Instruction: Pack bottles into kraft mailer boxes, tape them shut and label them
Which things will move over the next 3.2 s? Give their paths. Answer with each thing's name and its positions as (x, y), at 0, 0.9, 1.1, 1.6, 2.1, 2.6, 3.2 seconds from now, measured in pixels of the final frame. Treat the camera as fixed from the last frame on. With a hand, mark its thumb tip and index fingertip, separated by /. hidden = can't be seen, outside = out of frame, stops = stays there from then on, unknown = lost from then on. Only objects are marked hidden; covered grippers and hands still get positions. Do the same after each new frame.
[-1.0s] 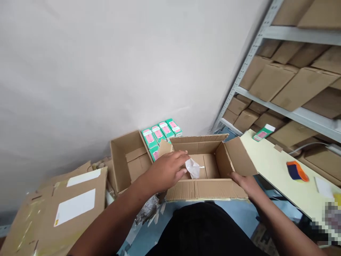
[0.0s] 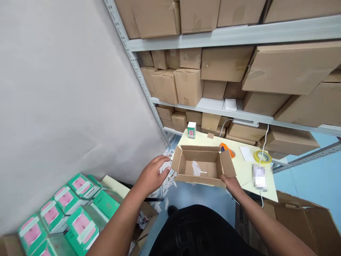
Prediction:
brown cardboard mailer box: (201, 166) (200, 146) (200, 146) (200, 141) stops
green and pink bottle carton: (191, 130) (192, 123) (190, 124) (185, 113) (202, 137) (201, 138) (199, 139)
small white plastic packet: (197, 169) (197, 147) (197, 147) (197, 147) hidden hidden hidden
left hand: (168, 167)/(170, 161) (194, 125)/(191, 121) (191, 125)/(188, 121) (176, 115)/(176, 109) (190, 134)/(194, 126) (189, 138)/(194, 128) (188, 138)/(192, 132)
right hand: (221, 175)/(220, 176) (224, 166)/(226, 166) (230, 166)/(230, 168) (215, 137)/(215, 137) (208, 144)/(210, 143) (208, 146)/(209, 146) (212, 146)/(212, 145)

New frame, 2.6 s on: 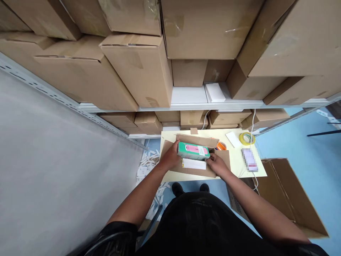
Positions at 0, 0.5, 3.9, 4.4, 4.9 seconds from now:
brown cardboard mailer box: (194, 156) (195, 156) hidden outside outside
green and pink bottle carton: (193, 151) (193, 155) hidden outside outside
left hand: (178, 158)/(179, 140) (177, 159)/(180, 148) unknown
right hand: (206, 159)/(205, 156) (214, 163)/(212, 159) unknown

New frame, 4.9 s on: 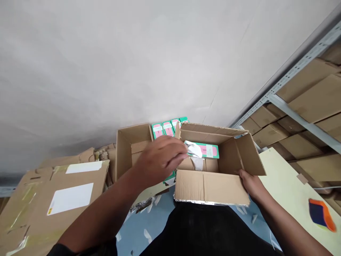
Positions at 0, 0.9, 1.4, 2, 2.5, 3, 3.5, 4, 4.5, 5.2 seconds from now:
brown cardboard mailer box: (212, 164) (278, 196) (339, 217) (311, 181) (319, 177) (319, 178) (317, 180) (315, 177) (313, 177) (323, 178)
green and pink bottle carton: (204, 151) (272, 182) (331, 205) (311, 176) (318, 175) (318, 175) hidden hidden hidden hidden
small white plastic packet: (193, 149) (267, 193) (324, 213) (302, 179) (310, 179) hidden hidden hidden hidden hidden
orange and blue tape dispenser: (321, 214) (321, 214) (321, 214) (321, 214) (321, 214) (321, 214) (321, 214) (321, 214) (312, 204) outside
left hand: (183, 157)/(186, 156) (252, 178)/(248, 170) (307, 190)/(306, 180) (292, 165)/(295, 159) (297, 163)/(298, 163) (317, 163)/(311, 163) (303, 167)/(304, 165) (304, 166)/(302, 166) (301, 166)/(300, 167) (313, 167)/(311, 170)
right hand: (236, 169)/(236, 174) (305, 218)/(292, 217) unknown

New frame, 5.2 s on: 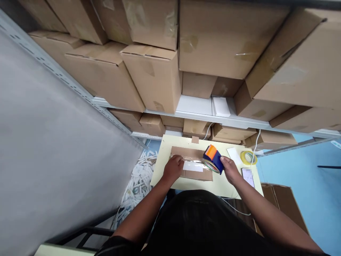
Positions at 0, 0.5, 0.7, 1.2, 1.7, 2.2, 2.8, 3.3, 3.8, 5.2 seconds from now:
orange and blue tape dispenser: (214, 159) (190, 159) (188, 159) (195, 159) (189, 161) (189, 161) (208, 164) (236, 170) (227, 171) (226, 162)
left hand: (182, 159)/(184, 161) (178, 150)/(181, 157) (178, 152)/(178, 157) (159, 153)/(161, 157) (168, 159)/(169, 160) (175, 163)/(177, 152) (178, 163)/(180, 152) (179, 162)/(180, 151) (179, 162)/(180, 151) (177, 164)/(174, 154)
right hand: (220, 157)/(222, 165) (192, 156)/(199, 163) (190, 156)/(197, 163) (195, 155)/(203, 162) (190, 158)/(197, 163) (189, 158)/(198, 163) (209, 161)/(217, 167) (237, 167)/(248, 174) (224, 165)/(231, 171) (214, 168)/(210, 166)

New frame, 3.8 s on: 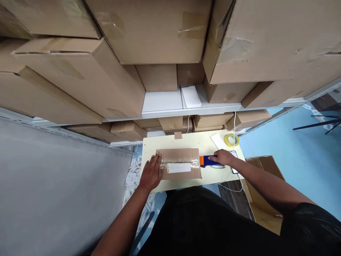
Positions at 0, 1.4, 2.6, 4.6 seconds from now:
brown cardboard mailer box: (179, 164) (177, 162) (178, 151) (174, 156)
orange and blue tape dispenser: (212, 161) (209, 154) (211, 165) hidden
left hand: (161, 167)/(161, 155) (159, 170)/(155, 159) (200, 160)/(199, 158) (162, 173)/(156, 158)
right hand: (208, 157)/(216, 160) (198, 163)/(194, 161) (218, 167)/(219, 173) unknown

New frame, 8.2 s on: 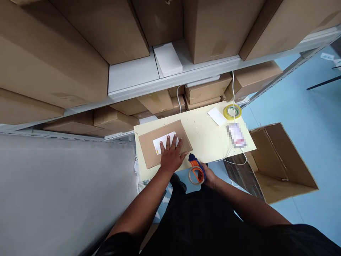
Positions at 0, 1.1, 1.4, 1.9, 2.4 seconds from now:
brown cardboard mailer box: (165, 143) (165, 134) stops
orange and blue tape dispenser: (197, 171) (193, 172) (176, 177) (199, 172) (224, 155)
left hand: (186, 152)/(182, 139) (180, 156)/(173, 137) (183, 156)/(176, 138) stops
right hand: (201, 162)/(196, 167) (195, 164)/(194, 173) (168, 169)/(172, 169) (197, 164)/(204, 173) (227, 146)/(223, 155)

